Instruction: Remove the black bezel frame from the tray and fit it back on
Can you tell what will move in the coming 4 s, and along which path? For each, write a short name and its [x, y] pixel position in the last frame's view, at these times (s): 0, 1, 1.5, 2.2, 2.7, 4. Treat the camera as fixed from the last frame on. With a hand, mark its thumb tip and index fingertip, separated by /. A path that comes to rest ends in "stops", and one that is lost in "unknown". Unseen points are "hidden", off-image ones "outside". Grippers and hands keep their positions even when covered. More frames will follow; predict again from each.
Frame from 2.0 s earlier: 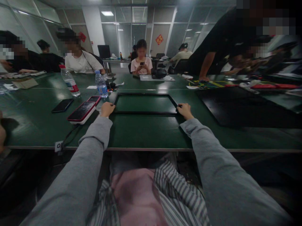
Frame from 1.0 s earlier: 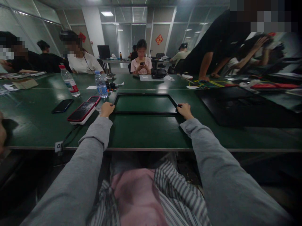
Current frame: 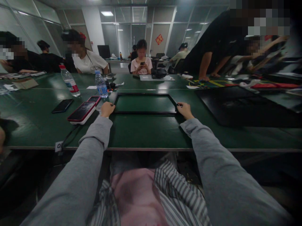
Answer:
black bezel frame: [145, 104] [144, 104] [145, 104] [144, 104] [144, 97] [144, 103]
left hand: [114, 106]/[113, 106] [114, 106]/[113, 106] [114, 106]/[113, 106] [114, 105]/[113, 106] [113, 101]/[112, 100] [114, 105]/[112, 105]

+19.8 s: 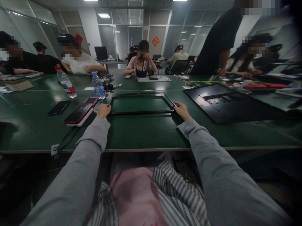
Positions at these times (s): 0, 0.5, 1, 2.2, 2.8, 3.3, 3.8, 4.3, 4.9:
black bezel frame: [141, 104] [141, 104] [140, 105] [141, 105] [141, 105] [140, 99] [146, 87] [141, 89] [141, 102]
left hand: [111, 106]/[110, 108] [111, 107]/[110, 108] [111, 107]/[110, 108] [111, 107]/[109, 108] [111, 107]/[109, 108] [109, 102]/[109, 101] [106, 96]/[104, 94] [106, 98]/[104, 97] [111, 105]/[109, 105]

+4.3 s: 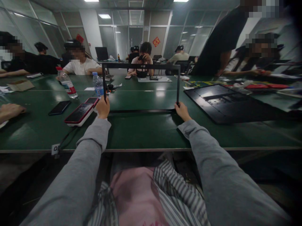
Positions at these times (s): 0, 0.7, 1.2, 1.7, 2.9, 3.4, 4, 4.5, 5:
black bezel frame: [142, 89] [141, 102] [141, 104] [142, 104] [143, 104] stops
left hand: [106, 98]/[105, 97] [111, 105]/[109, 105] [111, 106]/[110, 106] [111, 106]/[111, 105] [125, 109]/[122, 107] [127, 113]/[124, 109] [127, 112]/[123, 109] [126, 112]/[121, 110] [125, 110]/[120, 109]
right hand: [174, 103]/[175, 103] [174, 107]/[174, 106] [174, 107]/[173, 107] [172, 106]/[173, 105] [176, 107]/[173, 106] [176, 107]/[173, 106] [176, 107]/[173, 106] [179, 107]/[176, 105] [191, 108]/[193, 104]

